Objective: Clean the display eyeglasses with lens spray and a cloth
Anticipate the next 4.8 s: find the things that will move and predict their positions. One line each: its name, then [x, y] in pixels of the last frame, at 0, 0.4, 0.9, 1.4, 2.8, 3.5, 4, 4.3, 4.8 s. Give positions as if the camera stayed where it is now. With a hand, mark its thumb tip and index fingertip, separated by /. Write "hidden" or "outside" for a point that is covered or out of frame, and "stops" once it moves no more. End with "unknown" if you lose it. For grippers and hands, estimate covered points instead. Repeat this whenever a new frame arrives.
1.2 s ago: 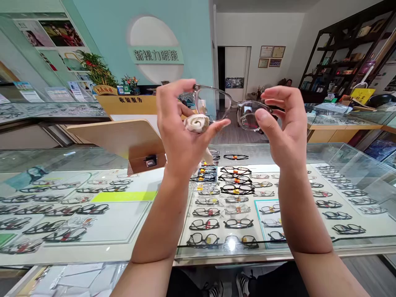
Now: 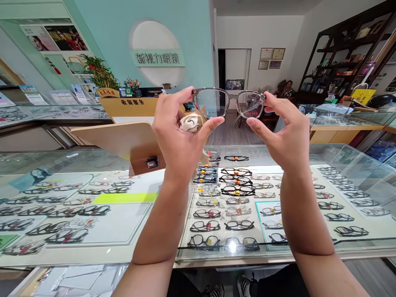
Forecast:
clear gray-framed eyeglasses: [230, 101] [231, 104] [234, 105] [234, 107] [239, 106] [236, 106] stops
beige cleaning cloth: [191, 124] [193, 125] [193, 124] [196, 125] [201, 127] stops
left hand: [227, 115]/[199, 90] [230, 120]/[197, 90] [228, 117]/[205, 108] [231, 118]/[204, 109] [232, 120]/[210, 112] [232, 123]/[205, 104] [232, 120]/[206, 106] [231, 121]/[204, 106] [228, 119]/[207, 105]
right hand: [248, 122]/[256, 92] [246, 124]/[256, 96] [250, 118]/[259, 97] [252, 121]/[256, 103] [253, 119]/[265, 96] [251, 121]/[262, 95] [252, 118]/[261, 97] [248, 120]/[252, 109] [249, 120]/[257, 101]

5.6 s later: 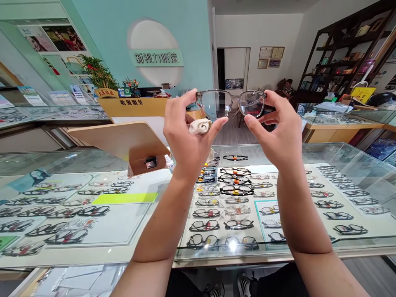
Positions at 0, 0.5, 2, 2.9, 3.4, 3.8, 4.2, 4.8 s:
clear gray-framed eyeglasses: [233, 102] [230, 101] [235, 103] [241, 102] [242, 104] [237, 105] [235, 106] [234, 104]
beige cleaning cloth: [200, 127] [196, 124] [197, 128] [202, 129] [200, 130] [200, 136] [198, 135] [195, 130]
left hand: [230, 121]/[197, 93] [224, 115]/[199, 92] [226, 124]/[195, 91] [234, 129]/[202, 91] [233, 134]/[198, 94] [225, 134]/[190, 98] [229, 129]/[188, 102] [224, 125]/[191, 100]
right hand: [246, 117]/[258, 91] [261, 107]/[261, 86] [281, 97]/[275, 94] [285, 92]/[281, 92] [285, 93]/[281, 93] [277, 94]/[271, 101] [272, 98]/[266, 106] [271, 98]/[267, 106]

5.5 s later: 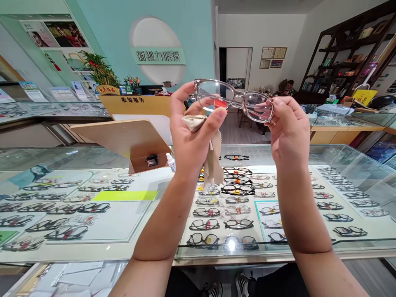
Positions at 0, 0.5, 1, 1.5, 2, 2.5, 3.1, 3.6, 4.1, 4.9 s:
clear gray-framed eyeglasses: [236, 100] [236, 99] [245, 100] [252, 97] [255, 96] [234, 132] [228, 156] [235, 162] [233, 144] [244, 97]
beige cleaning cloth: [209, 144] [208, 144] [208, 162] [212, 164] [211, 160] [198, 154] [196, 156] [197, 156] [195, 158] [227, 162]
left hand: [226, 111]/[197, 87] [225, 106]/[193, 80] [221, 95]/[224, 112] [231, 103]/[240, 134] [222, 102]/[227, 128] [194, 89]/[210, 119] [199, 87]/[208, 121] [192, 87]/[208, 122] [210, 102]/[206, 127] [243, 120]/[240, 137]
right hand: [274, 100]/[268, 108] [272, 100]/[269, 108] [246, 121]/[241, 110] [244, 118]/[240, 118] [251, 109]/[245, 115] [233, 141]/[236, 142] [229, 162]/[235, 163] [228, 168]/[236, 161] [228, 148]/[235, 151] [259, 105]/[237, 99]

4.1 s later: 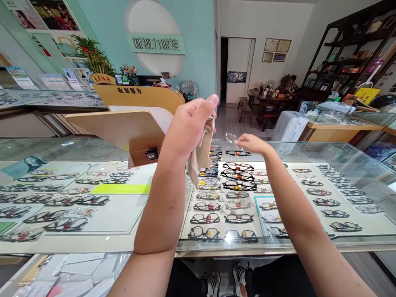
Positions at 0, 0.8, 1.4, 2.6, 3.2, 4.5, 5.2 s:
clear gray-framed eyeglasses: [235, 139] [257, 86] [253, 89] hidden [239, 160] stops
beige cleaning cloth: [201, 153] [232, 158] [234, 157] [204, 161] [206, 160] [203, 164] [207, 161]
black-framed eyeglasses: [238, 153] [238, 153] [238, 153] [238, 153] [236, 153] [228, 102] [256, 115]
left hand: [219, 93]/[212, 120] [252, 114]/[245, 132] [246, 107]/[246, 129] [231, 125]/[217, 139] [230, 126]/[217, 139] [224, 116]/[224, 121] [238, 123]/[224, 132]
right hand: [231, 143]/[237, 147] [270, 97]/[245, 92] unknown

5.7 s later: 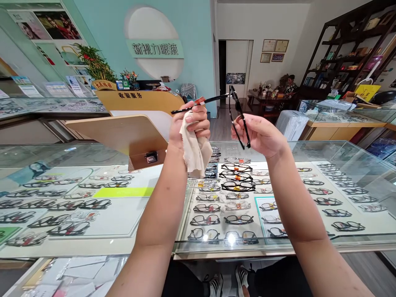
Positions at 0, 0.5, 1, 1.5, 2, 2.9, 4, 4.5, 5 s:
beige cleaning cloth: [196, 148] [217, 132] [207, 152] [199, 166] [185, 182] [194, 174] [191, 187] [193, 186] [184, 181]
black-framed eyeglasses: [234, 114] [252, 103] [249, 108] [248, 106] [254, 106] [255, 119] hidden [195, 155] [199, 154]
small white spray bottle: hidden [170, 161] [170, 161] [170, 161] [169, 157] [188, 152] [191, 157] [198, 158] [166, 147]
left hand: [194, 103]/[192, 112] [236, 122]/[233, 112] [244, 127]/[241, 133] [211, 147]/[204, 136] [176, 152]/[159, 152] [195, 149]/[194, 149] [192, 146]/[196, 161] [203, 152]/[203, 164] [173, 150]/[168, 148]
right hand: [244, 117]/[242, 126] [258, 103]/[248, 114] [252, 102]/[240, 114] [248, 101]/[245, 116] [256, 101]/[261, 114] [255, 106]/[250, 114] [207, 157]/[213, 159] [212, 138]/[219, 141] [216, 134]/[223, 136]

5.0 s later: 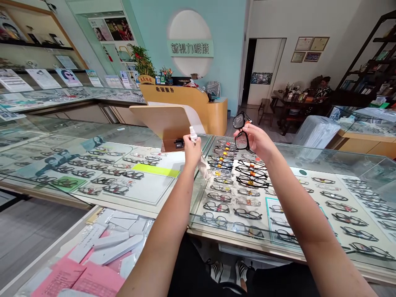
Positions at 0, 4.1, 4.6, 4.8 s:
black-framed eyeglasses: [241, 131] [266, 115] [269, 115] [269, 113]
small white spray bottle: [194, 135] [214, 140] stops
right hand: [241, 127]/[246, 131] [267, 108]/[268, 118] [272, 107]/[271, 118] [273, 107]/[270, 117]

